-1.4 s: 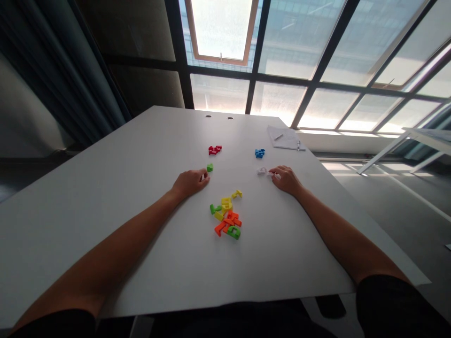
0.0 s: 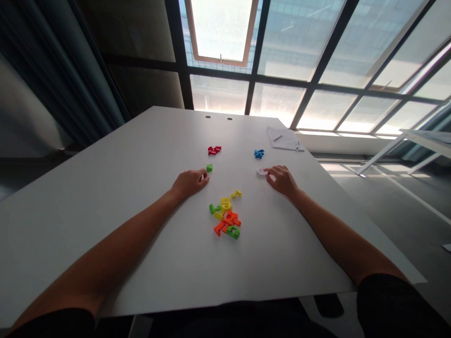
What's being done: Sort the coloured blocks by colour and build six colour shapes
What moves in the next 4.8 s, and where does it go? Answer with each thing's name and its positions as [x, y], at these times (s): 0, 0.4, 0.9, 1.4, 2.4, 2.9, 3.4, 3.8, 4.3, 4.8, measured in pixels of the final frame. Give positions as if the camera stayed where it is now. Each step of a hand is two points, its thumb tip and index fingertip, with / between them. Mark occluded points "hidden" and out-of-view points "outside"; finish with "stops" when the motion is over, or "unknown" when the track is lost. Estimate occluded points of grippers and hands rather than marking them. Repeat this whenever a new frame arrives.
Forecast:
small yellow block: [236, 194] [234, 195] [239, 186] [235, 155] [237, 151] stops
yellow block: [225, 202] [225, 202] [225, 202] [225, 202] [225, 202] [238, 178] [240, 162] [239, 164] [235, 167] [240, 160]
right hand: [265, 175]/[261, 173] [239, 196]/[234, 198] [240, 196]/[234, 192] [227, 164]/[233, 160] [234, 198]/[224, 198] [240, 187]/[234, 185] [244, 163]/[237, 158] [248, 162]/[242, 158] [235, 168]/[234, 165] [244, 160]/[238, 157]

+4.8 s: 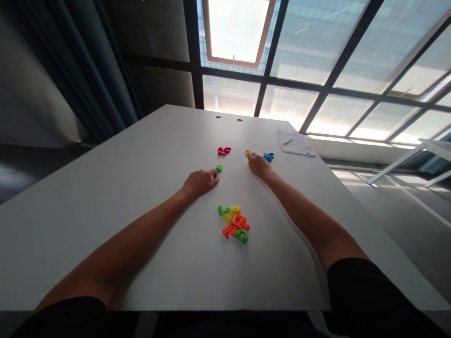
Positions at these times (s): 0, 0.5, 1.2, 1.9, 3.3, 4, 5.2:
yellow block: [235, 209] [235, 209] [235, 209] [233, 208] [244, 155] stops
yellow block: [228, 218] [228, 218] [228, 218] [228, 218] [228, 218] [228, 218] [237, 169]
left hand: [217, 179]/[215, 179] [217, 179]/[214, 179] [217, 179]/[214, 179] [217, 178]/[214, 179] [242, 157]/[243, 157] [244, 164]/[248, 156] [223, 190]/[228, 190]
right hand: [253, 162]/[247, 159] [253, 164]/[251, 161] [253, 158]/[250, 151] [236, 208]/[231, 206] [247, 187]/[243, 188] [247, 188]/[242, 189] [242, 178]/[237, 170]

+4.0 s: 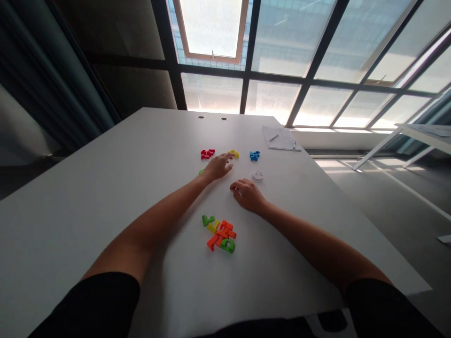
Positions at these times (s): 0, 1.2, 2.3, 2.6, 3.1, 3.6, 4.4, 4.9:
yellow block: [213, 226] [222, 172] [227, 158] stops
green angled block: [207, 221] [207, 221] [207, 221] [206, 218] [224, 189] [223, 188] [209, 174] [213, 172]
left hand: [230, 166]/[234, 157] [210, 195]/[215, 195] [211, 196]/[217, 195] [210, 195]/[216, 195] [209, 193]/[215, 190] [212, 194]/[217, 185] [204, 185]/[205, 186] [202, 185]/[206, 171]
right hand: [235, 191]/[229, 193] [229, 180]/[224, 172] [232, 195]/[223, 196] [221, 214]/[206, 217] [234, 195]/[223, 181] [233, 195]/[222, 184] [222, 186]/[215, 182] [218, 176]/[212, 173]

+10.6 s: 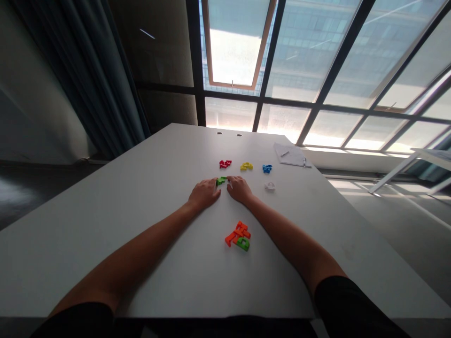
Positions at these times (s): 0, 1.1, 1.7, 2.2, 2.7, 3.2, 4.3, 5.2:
orange block: [242, 226] [242, 226] [242, 226] [242, 226] [242, 226] [247, 207] [243, 180] [244, 181]
right hand: [229, 185]/[226, 179] [229, 185]/[226, 179] [229, 184]/[226, 179] [229, 185]/[226, 180] [244, 206]/[239, 208] [250, 210]/[241, 208] [244, 191]/[242, 183] [245, 191]/[243, 184]

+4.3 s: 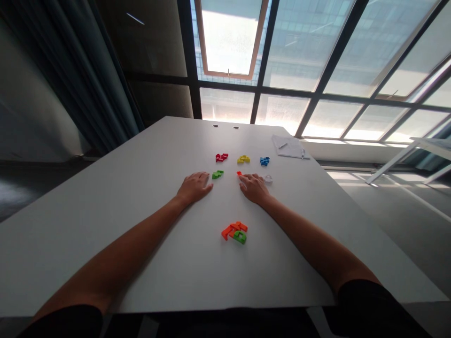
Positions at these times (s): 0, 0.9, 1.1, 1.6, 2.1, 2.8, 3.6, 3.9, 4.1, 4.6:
orange block: [242, 226] [242, 226] [242, 226] [242, 226] [243, 226] [245, 189] [244, 177] stops
right hand: [241, 184]/[239, 177] [242, 184]/[240, 178] [242, 184]/[241, 175] [243, 184]/[241, 179] [240, 224]/[235, 222] [248, 182]/[247, 185] [244, 190]/[238, 182] [242, 190]/[238, 181] [240, 189]/[238, 181] [240, 190]/[236, 185]

